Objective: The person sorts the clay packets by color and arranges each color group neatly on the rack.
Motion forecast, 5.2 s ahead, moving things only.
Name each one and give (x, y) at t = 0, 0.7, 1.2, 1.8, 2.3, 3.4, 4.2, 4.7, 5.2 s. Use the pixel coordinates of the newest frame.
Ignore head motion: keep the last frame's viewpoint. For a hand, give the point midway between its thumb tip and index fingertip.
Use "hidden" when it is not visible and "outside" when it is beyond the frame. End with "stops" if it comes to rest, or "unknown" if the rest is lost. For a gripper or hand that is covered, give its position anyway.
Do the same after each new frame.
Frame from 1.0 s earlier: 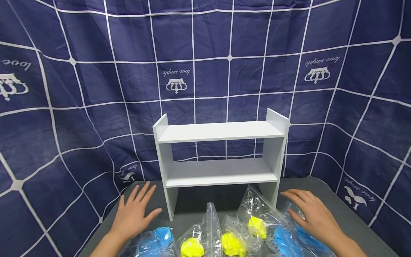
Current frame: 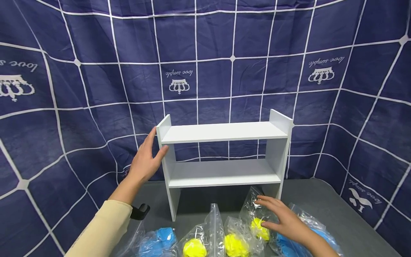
yellow clay packet in clear bag: (259, 228) (259, 228) (259, 226) (260, 226) (260, 226) (260, 206) (252, 184) (250, 167) (253, 166)
left hand: (157, 137) (160, 112) (161, 120) (160, 122) stops
right hand: (257, 216) (256, 225) (254, 227) (256, 230) (257, 230) (260, 208) (252, 185) (251, 167) (253, 166)

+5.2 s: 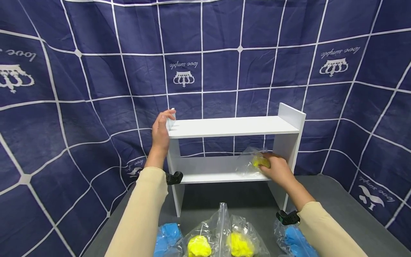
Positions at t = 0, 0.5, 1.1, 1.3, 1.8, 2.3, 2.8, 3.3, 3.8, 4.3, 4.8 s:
yellow clay packet in clear bag: (241, 244) (241, 244) (241, 244) (241, 244) (241, 244) (240, 245) (240, 243) (240, 242) (244, 232) (241, 213) (230, 182)
right hand: (260, 162) (260, 163) (256, 168) (249, 182) (236, 232) (236, 248) (237, 248) (239, 246) (245, 232) (244, 211) (233, 180)

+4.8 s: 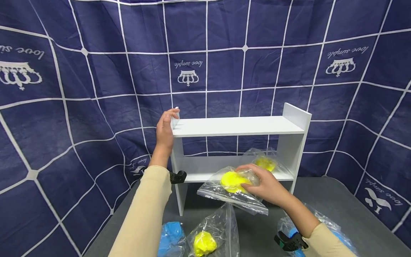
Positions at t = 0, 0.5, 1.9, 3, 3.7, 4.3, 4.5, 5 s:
yellow clay packet in clear bag: (234, 182) (229, 158) (234, 163) stops
right hand: (237, 180) (235, 159) (236, 160) (212, 207) (200, 238) (200, 250) stops

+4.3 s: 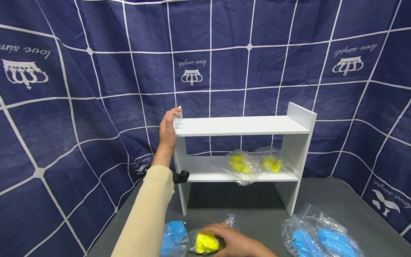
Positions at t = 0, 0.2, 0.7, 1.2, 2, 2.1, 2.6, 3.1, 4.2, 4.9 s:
yellow clay packet in clear bag: (207, 243) (207, 243) (209, 245) (209, 243) (210, 192) (210, 188) (215, 163) (211, 156) (209, 166) (209, 166)
right hand: (203, 250) (203, 250) (206, 250) (205, 247) (210, 195) (210, 191) (213, 165) (209, 157) (207, 165) (218, 167)

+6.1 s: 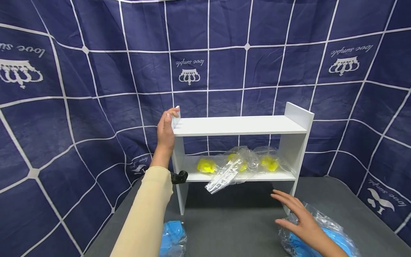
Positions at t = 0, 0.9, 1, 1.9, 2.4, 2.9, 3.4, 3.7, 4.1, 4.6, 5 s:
blue clay packet in clear bag: (336, 241) (336, 241) (336, 241) (333, 237) (334, 226) (328, 215) (320, 196) (310, 176) (297, 131) (284, 109) (277, 111)
right hand: (273, 210) (331, 238) (332, 240) (331, 237) (332, 226) (326, 214) (316, 197) (307, 177) (296, 132) (283, 106) (277, 108)

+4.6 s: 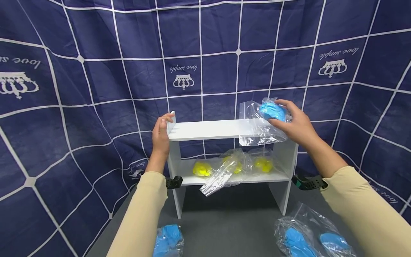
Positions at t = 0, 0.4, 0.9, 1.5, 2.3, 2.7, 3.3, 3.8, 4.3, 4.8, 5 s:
blue clay packet in clear bag: (272, 112) (267, 114) (267, 119) stops
right hand: (273, 109) (268, 111) (267, 114) (278, 118) (292, 155) (287, 186) (292, 224) (297, 242) (297, 246) stops

